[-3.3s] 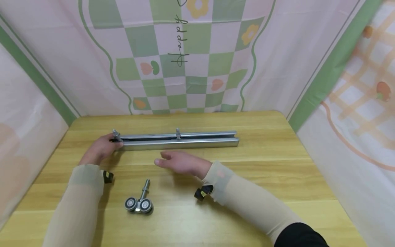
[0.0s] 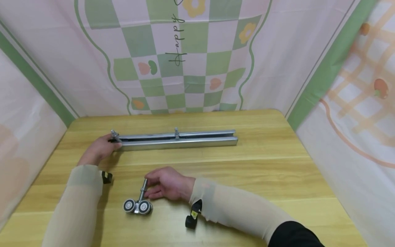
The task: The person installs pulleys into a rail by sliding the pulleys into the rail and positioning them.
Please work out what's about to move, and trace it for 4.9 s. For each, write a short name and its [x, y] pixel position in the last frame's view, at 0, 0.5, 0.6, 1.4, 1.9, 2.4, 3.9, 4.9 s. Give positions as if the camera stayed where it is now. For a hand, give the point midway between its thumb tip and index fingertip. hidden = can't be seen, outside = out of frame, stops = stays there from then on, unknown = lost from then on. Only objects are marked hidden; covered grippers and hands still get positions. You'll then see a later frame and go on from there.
metal four-wheel pulley with bolt: [139, 202] [138, 203] [137, 203] [138, 206] [145, 198] [154, 192] [165, 192] [198, 181]
right hand: [152, 178] [150, 182] [150, 183] [147, 185] [155, 178] [163, 172] [172, 188] [206, 175]

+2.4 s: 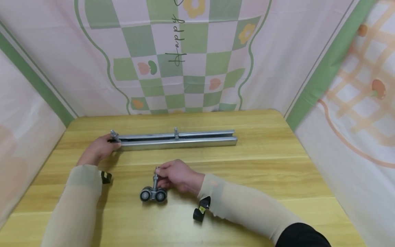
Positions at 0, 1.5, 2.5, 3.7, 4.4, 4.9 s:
metal four-wheel pulley with bolt: [154, 191] [165, 191] [198, 181] [228, 171] [245, 162] [259, 151]
right hand: [162, 172] [172, 188] [206, 174] [238, 166] [259, 151] [275, 143]

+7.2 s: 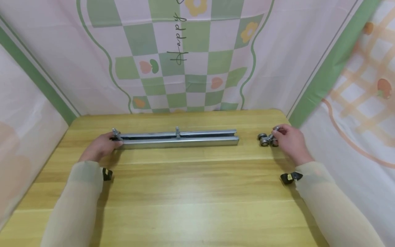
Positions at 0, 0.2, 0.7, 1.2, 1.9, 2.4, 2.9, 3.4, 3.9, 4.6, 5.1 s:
metal four-wheel pulley with bolt: [269, 139] [266, 139] [259, 138] [249, 138] [243, 138] [240, 137] [236, 136] [235, 136] [229, 134] stops
right hand: [281, 130] [278, 131] [271, 130] [262, 131] [254, 131] [252, 125] [246, 126] [244, 126] [239, 126] stops

